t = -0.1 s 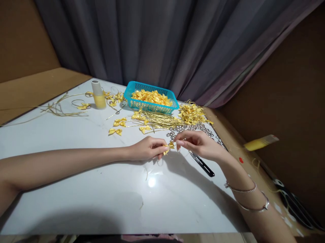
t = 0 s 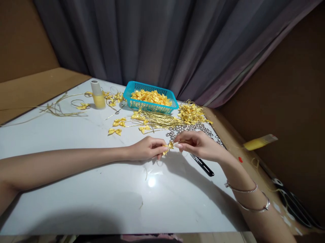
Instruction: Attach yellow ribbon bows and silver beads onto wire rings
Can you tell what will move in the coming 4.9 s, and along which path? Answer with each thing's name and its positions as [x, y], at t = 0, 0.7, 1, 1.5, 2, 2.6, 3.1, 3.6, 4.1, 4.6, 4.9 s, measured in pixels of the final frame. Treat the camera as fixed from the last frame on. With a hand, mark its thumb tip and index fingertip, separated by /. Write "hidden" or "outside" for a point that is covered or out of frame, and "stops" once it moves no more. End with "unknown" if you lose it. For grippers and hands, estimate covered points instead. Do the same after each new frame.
yellow ribbon bow with silver bead: [169, 148] [169, 151] [169, 148] [169, 146] [169, 145] [169, 148] [169, 146] [169, 151] [169, 148] [168, 142] [166, 139]
short gold wire: hidden hidden [174, 154] [173, 152] [176, 150] [177, 150] [177, 149] [177, 155] [174, 155] [173, 148] [172, 145]
left hand: [169, 150]/[163, 157] [169, 151]/[163, 159] [169, 148]/[165, 155] [169, 147]/[165, 155] [169, 147]/[163, 154] [170, 149]/[163, 156] [169, 148]/[163, 155] [169, 152]/[163, 160] [167, 150]/[167, 156] [166, 145]/[163, 153] [165, 141]/[160, 150]
right hand: [176, 146]/[176, 148] [167, 145]/[174, 147] [169, 143]/[178, 147] [174, 143]/[173, 143] [179, 147]/[182, 151] [170, 144]/[175, 146] [174, 144]/[179, 149] [175, 151]/[176, 157] [170, 154]/[173, 159] [168, 153]/[171, 159] [167, 152]/[169, 158]

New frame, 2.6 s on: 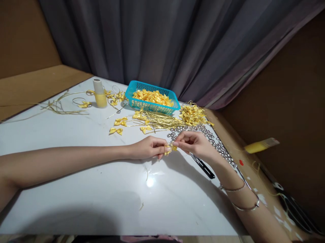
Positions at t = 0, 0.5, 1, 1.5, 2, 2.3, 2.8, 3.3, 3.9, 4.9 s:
yellow ribbon bow with silver bead: [171, 148] [171, 147] [170, 152] [170, 148] [170, 142] [167, 139] [162, 133] [172, 148] [172, 155] [170, 151]
short gold wire: [178, 150] [178, 150] [178, 156] [175, 156] [175, 149] [174, 145] [174, 149] [175, 153] hidden hidden
left hand: [171, 149]/[164, 156] [170, 148]/[164, 155] [170, 153]/[164, 160] [168, 151]/[168, 156] [167, 146]/[164, 153] [166, 142]/[161, 151] [164, 130]/[159, 138] [173, 150]/[165, 156] [172, 154]/[166, 160] [173, 150]/[166, 156]
right hand: [171, 144]/[177, 147] [176, 145]/[180, 150] [176, 151]/[178, 158] [171, 155]/[174, 160] [169, 154]/[171, 160] [168, 153]/[170, 159] [192, 183]/[185, 191] [181, 147]/[182, 154] [176, 153]/[177, 156] [176, 160]/[171, 164]

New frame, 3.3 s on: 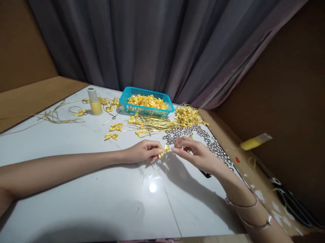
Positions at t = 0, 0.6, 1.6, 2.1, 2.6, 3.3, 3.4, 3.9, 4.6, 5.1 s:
yellow ribbon bow with silver bead: [165, 150] [165, 156] [163, 153] stops
short gold wire: [168, 155] hidden hidden [172, 156] [171, 156] [169, 163] [170, 164] [170, 164] [170, 165] [168, 167]
sewing needle with thread: [171, 150] [168, 155] [174, 151] [179, 149] [192, 141] [173, 153] [171, 154] [173, 155] [172, 154] [170, 159]
right hand: [172, 149]/[174, 155] [168, 154]/[170, 158] [169, 161]/[164, 166] [193, 145]/[195, 147] [200, 150]/[196, 147] [170, 156]/[171, 152] [170, 157]/[172, 153] [175, 157]/[172, 157] [175, 154]/[172, 157] [172, 160]/[171, 166]

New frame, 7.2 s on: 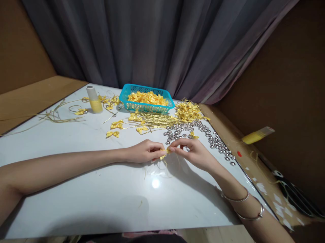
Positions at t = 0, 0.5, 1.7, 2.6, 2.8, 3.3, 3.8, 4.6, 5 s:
yellow ribbon bow with silver bead: [165, 153] [166, 154] [167, 152] [166, 152] [166, 152] [168, 152] [163, 139] [156, 137] [157, 140]
short gold wire: [166, 163] [167, 164] [169, 164] [169, 163] [169, 163] [167, 166] [165, 163] [161, 158] [161, 158]
left hand: [166, 153]/[159, 161] [166, 155]/[160, 162] [166, 153]/[163, 159] [166, 153]/[159, 159] [166, 154]/[159, 160] [167, 151]/[159, 159] [164, 133]/[154, 145] [163, 131]/[149, 140] [164, 134]/[149, 141]
right hand: [170, 148]/[169, 152] [169, 153]/[174, 152] [167, 158]/[170, 161] [174, 151]/[172, 149] [173, 151]/[172, 149] [177, 154]/[176, 147] [197, 137]/[193, 136] unknown

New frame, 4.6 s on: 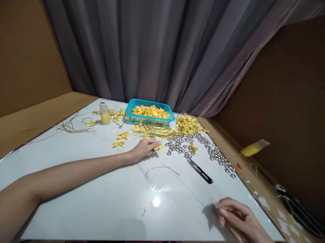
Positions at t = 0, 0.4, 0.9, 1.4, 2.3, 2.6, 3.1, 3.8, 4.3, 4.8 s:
yellow ribbon bow with silver bead: [158, 147] [159, 150] [160, 153] [160, 154] [163, 216] [160, 207] [144, 163] [151, 168] [151, 168] hidden
short gold wire: [163, 167] [163, 167] [163, 167] [163, 167] [163, 167] [163, 167] [163, 167] [163, 167] [163, 154] [183, 177]
sewing needle with thread: hidden [208, 189] [203, 183] [201, 181] [198, 183] [198, 184] [198, 183] [199, 182] hidden hidden
left hand: [165, 142]/[152, 150] [165, 145]/[152, 151] [165, 148]/[154, 156] [166, 149]/[154, 157] [161, 221]/[163, 229] [154, 210]/[161, 204] [143, 167]/[145, 168] [155, 158]/[153, 154] [164, 153]/[159, 155] [182, 182]/[173, 178]

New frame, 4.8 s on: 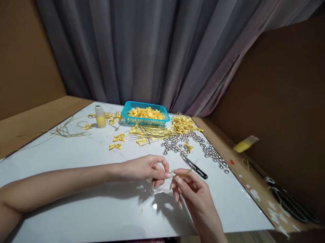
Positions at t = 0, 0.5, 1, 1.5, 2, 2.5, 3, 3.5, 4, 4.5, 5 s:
short gold wire: [177, 173] [171, 177] [176, 173] [166, 179] [166, 185] [167, 185] [166, 190] [168, 189] [168, 185] [168, 183] [166, 181]
left hand: [175, 178]/[167, 175] [151, 165]/[169, 166] [163, 170]/[161, 171] [159, 178]/[158, 183] [162, 179]/[161, 182] [162, 181]/[161, 183] [163, 187]/[165, 188] [165, 187]/[165, 189] [165, 180]/[166, 180] [166, 178]/[166, 179] [167, 173]/[166, 178]
right hand: [175, 177]/[171, 173] [177, 170]/[171, 174] [177, 170]/[168, 176] [169, 183]/[168, 185] [175, 182]/[171, 181] [174, 189]/[173, 186] [172, 190]/[172, 183] [173, 187]/[174, 183] [174, 184]/[176, 183] [173, 184]/[172, 181] [173, 183]/[170, 182]

